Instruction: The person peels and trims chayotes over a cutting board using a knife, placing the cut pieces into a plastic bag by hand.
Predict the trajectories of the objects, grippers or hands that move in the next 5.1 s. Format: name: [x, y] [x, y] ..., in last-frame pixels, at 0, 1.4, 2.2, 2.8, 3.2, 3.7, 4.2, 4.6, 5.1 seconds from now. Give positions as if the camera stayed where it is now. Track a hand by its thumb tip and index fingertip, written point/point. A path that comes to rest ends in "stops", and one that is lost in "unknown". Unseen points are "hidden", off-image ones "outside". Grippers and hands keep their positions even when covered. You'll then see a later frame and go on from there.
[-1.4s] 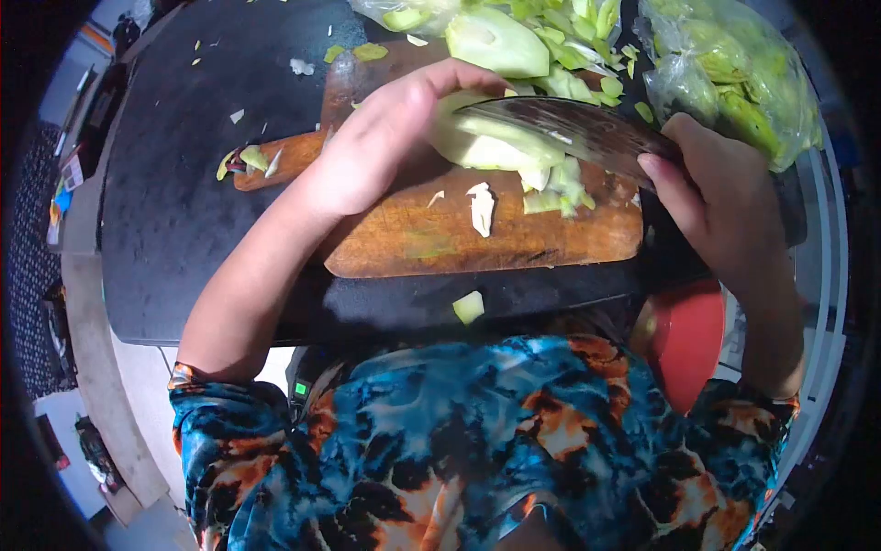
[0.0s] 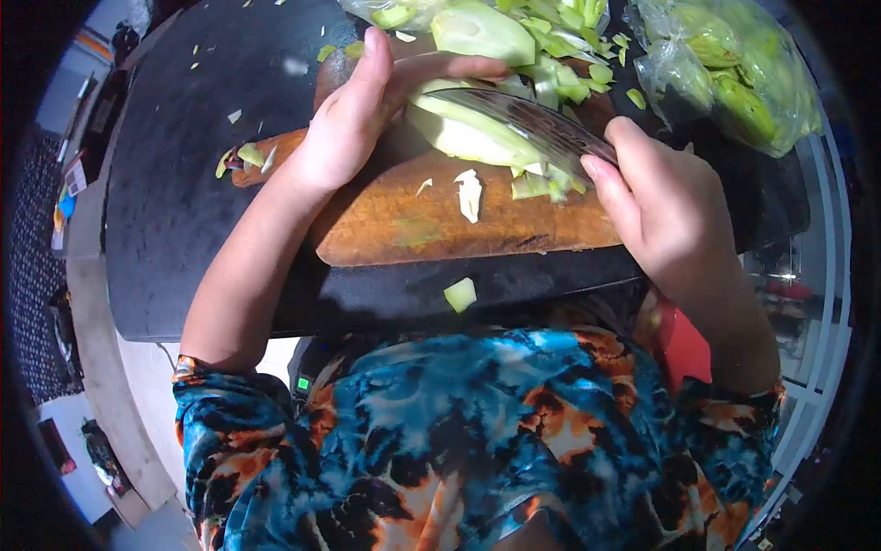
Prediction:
cleaver knife with wooden handle: [537, 127] [520, 136] [552, 108] [492, 115] [543, 121] [698, 146] [714, 156] [697, 180] [633, 220]
peeled chayote: [468, 127] [464, 141] [404, 63] [418, 65] [372, 36] [426, 56] stops
U-shaped chayote slice: hidden hidden [366, 184] [366, 184] [366, 184] [366, 184] [431, 189] hidden hidden
left hand: [370, 24]/[495, 72] [547, 119]/[528, 117] [384, 1]/[424, 9] [433, 47]/[451, 35] [349, 10]/[364, 22] [425, 197]/[403, 90] [403, 237]/[466, 199] [543, 26]/outside [482, 60]/[508, 13]
right hand: [597, 171]/[613, 148] [569, 163]/[582, 150] [625, 135]/[638, 116] [561, 129]/[584, 120] [611, 139]/[629, 131] [732, 170]/[734, 165] [746, 175]/[744, 173] [725, 204]/[727, 185] [654, 255]/[633, 225]

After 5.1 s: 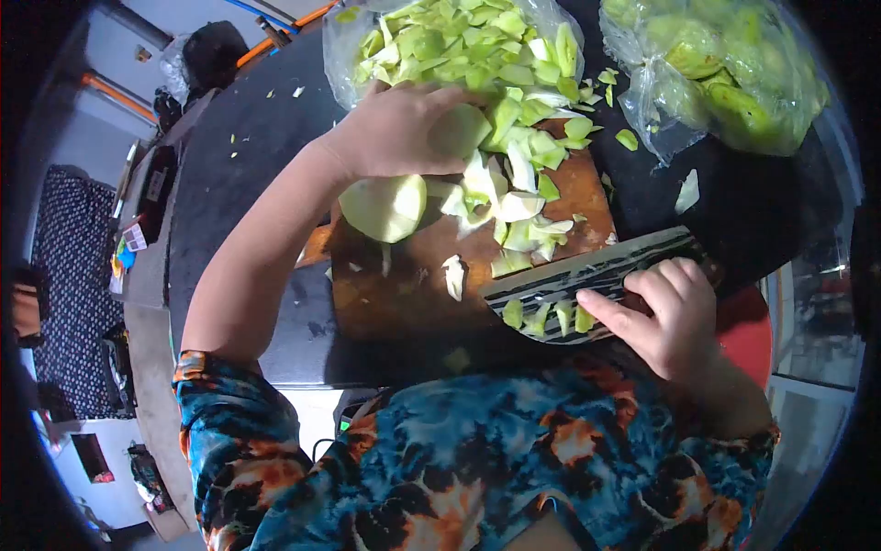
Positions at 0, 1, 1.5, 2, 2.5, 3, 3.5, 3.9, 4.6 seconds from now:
cleaver knife with wooden handle: [592, 287] [522, 185] outside [765, 200] [765, 217] [761, 197] [713, 193] [578, 233] [461, 228]
peeled chayote: [383, 207] [383, 207] [383, 207] [383, 207] [383, 207] [383, 207] [363, 210] [364, 283] [319, 283]
peeled chayote piece: [457, 132] [376, 118] stops
bunch of chayote peels: [504, 204] [497, 185] [420, 13] hidden hidden hidden hidden hidden hidden
left hand: [450, 153]/[466, 99] [533, 120]/[538, 125] outside [570, 170]/[588, 120] [527, 55]/[534, 37] [373, 10]/[354, 17] [381, 163]/[363, 143] [421, 248]/[410, 190] [314, 188]/[432, 192]
right hand: [620, 316]/[588, 293] [527, 208]/[518, 170] [480, 1]/outside [797, 215]/[802, 203] [783, 261]/[801, 242] [794, 241]/[776, 243] [750, 230]/[743, 202] [658, 264]/[652, 222] [543, 256]/[552, 242]

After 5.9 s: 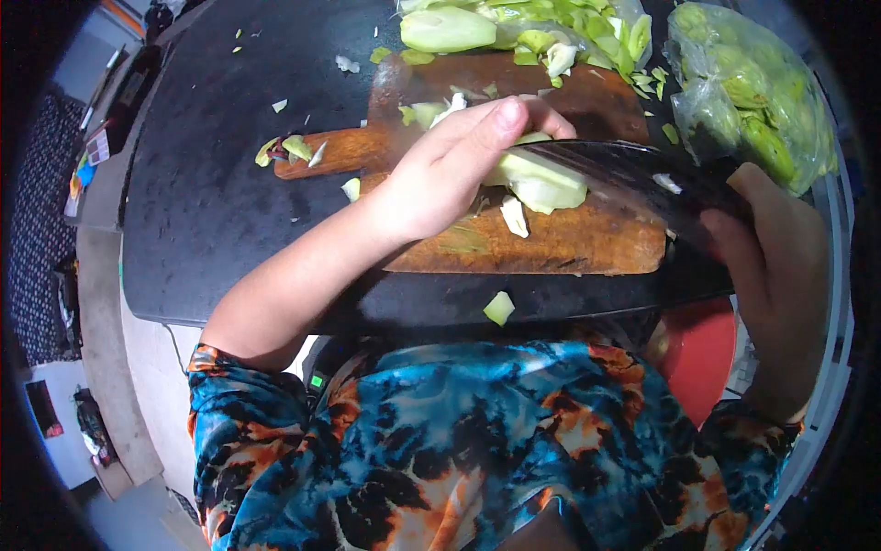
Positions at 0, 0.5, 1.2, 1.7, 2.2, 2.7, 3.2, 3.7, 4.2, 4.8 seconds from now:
cleaver knife with wooden handle: [640, 179] [630, 173] [602, 187] [597, 175] [600, 207] [581, 151] [487, 102] [508, 159] [642, 108] [620, 142]
peeled chayote: [540, 174] [532, 166] [522, 166] [522, 166] [548, 175] [520, 128] [461, 105] [480, 76] [504, 78] [504, 78]
oval chayote slice: hidden hidden hidden hidden hidden hidden hidden [444, 182] [444, 182] [448, 120]
left hand: [519, 95]/[567, 149] [487, 60]/[573, 142] [467, 54]/[578, 143] [523, 61]/[575, 146] [558, 155]/[580, 151] [510, 105]/[516, 95] [432, 65]/[443, 73] [436, 52]/[430, 52] [460, 116]/[445, 74] [465, 126]/[462, 122]
right hand: [710, 226]/[716, 170] [705, 226]/[710, 178] [667, 227]/[690, 224] [653, 228]/[673, 219] [641, 237]/[657, 231] [650, 188]/[659, 176] [537, 117]/[555, 106] [569, 179]/[567, 164] [690, 149]/[689, 118] [678, 181]/[678, 148]

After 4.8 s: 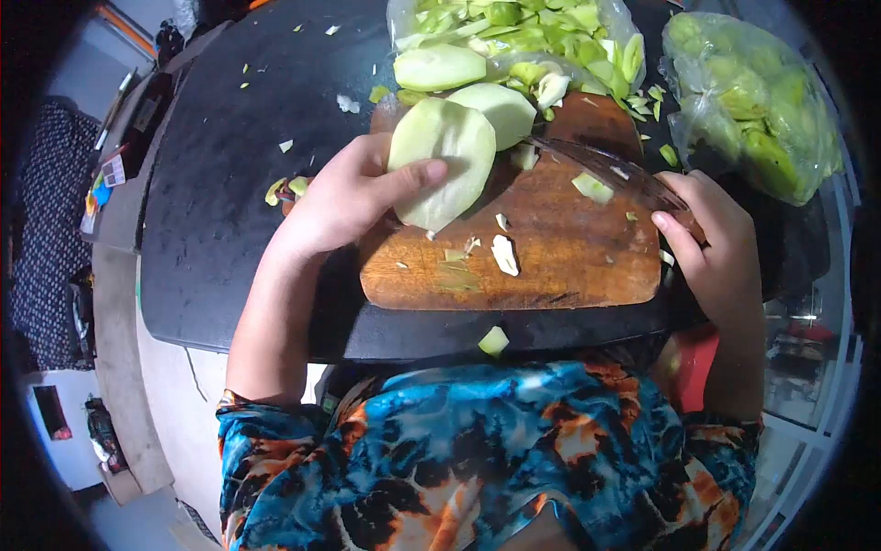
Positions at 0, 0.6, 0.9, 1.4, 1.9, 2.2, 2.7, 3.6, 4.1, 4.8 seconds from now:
cleaver knife with wooden handle: [613, 172] [588, 221] [627, 166] [553, 196] [606, 197] [591, 203] [593, 186] stops
peeled chayote: [498, 110] [498, 110] [498, 110] [498, 110] [498, 110] [498, 110] [498, 110] [498, 110] [480, 114] [456, 120]
oval chayote slice: [440, 163] [448, 149] [466, 156] [464, 228] [468, 230] [420, 78] outside stops
clear plastic bag of chayote peels: [515, 32] [515, 32] [515, 32] [515, 32] [515, 32] [515, 32] [519, 7] [547, 1] stops
left hand: [448, 178]/[450, 169] [419, 121]/[444, 112] [450, 126]/[464, 107] [462, 241]/[485, 175] [455, 243]/[464, 181] [414, 69]/[412, 53] [546, 41]/outside [547, 114]/[514, 67] [535, 82]/[537, 55] [460, 55]/[429, 36]
right hand: [664, 214]/[663, 181] [627, 242]/[619, 221] [687, 206]/[685, 154] [618, 207]/[623, 182] [657, 190]/[658, 179] [616, 189]/[615, 172] [614, 51]/[622, 38] [655, 134]/[671, 140] [557, 84]/[556, 74] [466, 168]/[437, 104]

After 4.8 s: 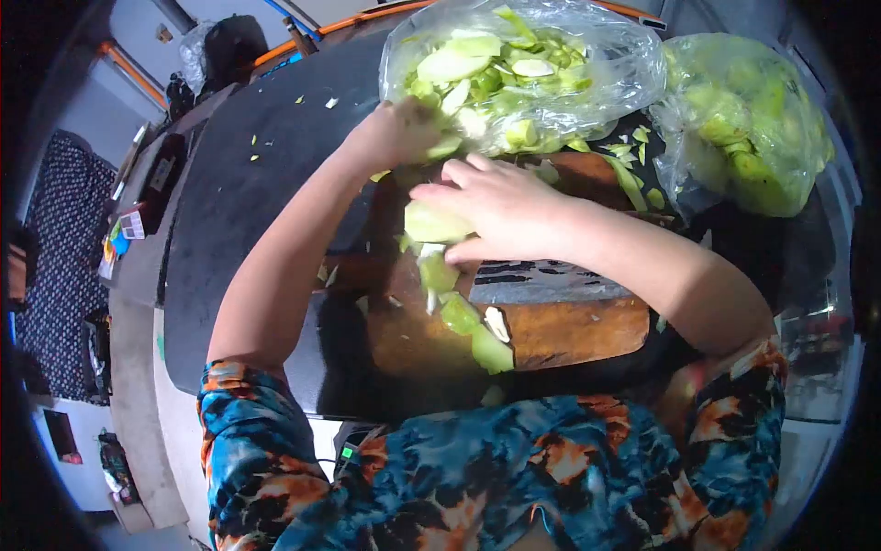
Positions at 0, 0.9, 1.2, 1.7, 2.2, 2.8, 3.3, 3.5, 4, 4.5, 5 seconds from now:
cleaver knife with wooden handle: [551, 278] [551, 278] [551, 278] [584, 279] [625, 206] [568, 236] [562, 289] [576, 278] [639, 163] [567, 230] [567, 230]
peeled chayote: [438, 219] [582, 23] [623, 169] [669, 216] [669, 216] [669, 216] [669, 216] [669, 216] [662, 189] [656, 171] [647, 175]
bunch of chayote scraps: hidden [457, 286] [457, 286] [496, 239] [525, 275] [500, 292] [495, 299] [512, 273] [502, 53] hidden hidden
left hand: [447, 134]/[418, 113] [447, 43]/[433, 20] [448, 301]/[429, 211] [534, 168]/[530, 153] [494, 260]/[499, 195] [498, 338]/[450, 222] [523, 327]/[539, 257] [532, 301]/[558, 240] [488, 54]/[485, 20] [488, 161]/[494, 142] [420, 178]/[426, 166]
right hand: [457, 249]/[427, 191] [578, 67]/[560, 28] [630, 181]/[624, 127] [649, 281]/[652, 243] [671, 212]/[669, 186] [630, 240]/[628, 203] [577, 276]/[569, 249] [588, 261]/[580, 247] [695, 157]/[680, 142] [632, 205]/[633, 170] [642, 175]/[648, 152]

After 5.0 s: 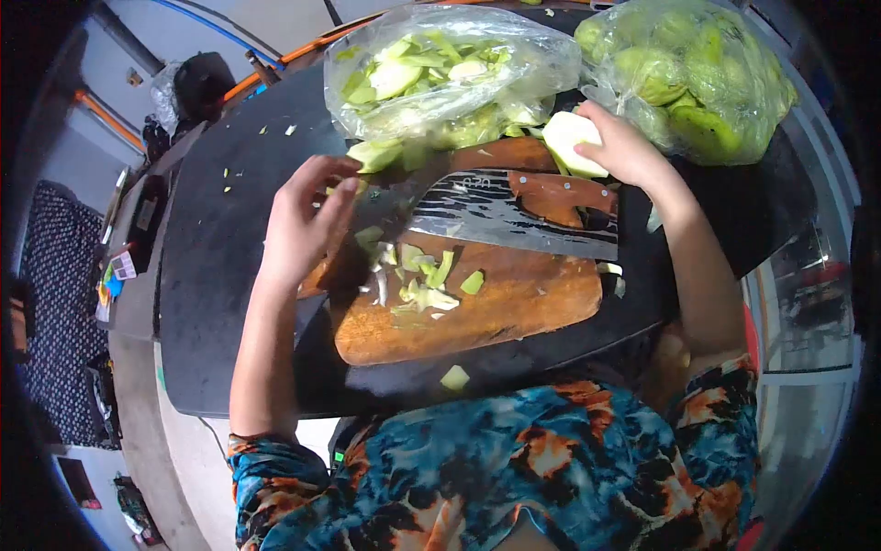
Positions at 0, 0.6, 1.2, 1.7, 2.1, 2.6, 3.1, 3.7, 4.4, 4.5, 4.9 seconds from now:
cleaver knife with wooden handle: [509, 214] [509, 214] [495, 208] [520, 218] [525, 195] [484, 231] [474, 227] [460, 212] [507, 212] [496, 195] [437, 203]
peeled chayote: [575, 143] [353, 226] [340, 236] [339, 243] [370, 253] [386, 258] [383, 260] [380, 261] [385, 249] [361, 241] [219, 250]
left hand: [351, 182]/[357, 171] [393, 228]/[401, 197] [379, 231]/[371, 185] [378, 235]/[367, 184] [403, 262]/[400, 215] [411, 275]/[411, 224] [415, 275]/[414, 226] [413, 277]/[400, 219] [420, 251]/[418, 207] [398, 229]/[391, 195] [173, 202]/[257, 109]
right hand: [577, 146]/[581, 123] [466, 141]/[440, 100] [524, 263]/[526, 220] [543, 210]/[535, 181] [591, 214]/[582, 176] [541, 251]/[531, 225] [523, 235]/[531, 220] [484, 210]/[485, 180] [552, 219]/[562, 194] [541, 197]/[556, 184] [467, 250]/[451, 220]

